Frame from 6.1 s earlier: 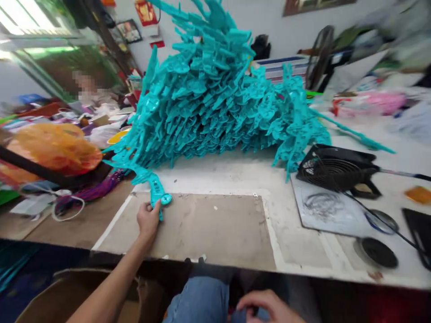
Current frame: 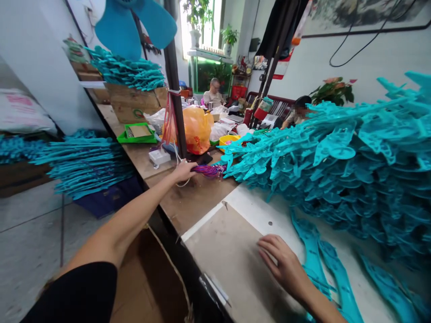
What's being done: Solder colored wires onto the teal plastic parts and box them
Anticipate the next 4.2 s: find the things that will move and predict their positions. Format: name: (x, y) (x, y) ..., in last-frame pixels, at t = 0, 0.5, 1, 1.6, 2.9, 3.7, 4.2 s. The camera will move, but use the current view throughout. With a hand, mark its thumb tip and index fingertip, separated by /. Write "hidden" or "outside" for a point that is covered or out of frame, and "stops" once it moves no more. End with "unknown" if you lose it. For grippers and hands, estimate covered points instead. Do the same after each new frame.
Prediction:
bundle of purple and red wires: (207, 170) (207, 187) (235, 173) (244, 300) outside hidden outside
left hand: (197, 174)/(199, 172) (197, 190)/(196, 175) (180, 186)/(190, 196) (251, 245)/(239, 242) outside outside outside
right hand: (261, 248)/(254, 243) (203, 194)/(202, 184) (237, 176)/(236, 168) (239, 322)/(225, 299) outside outside outside

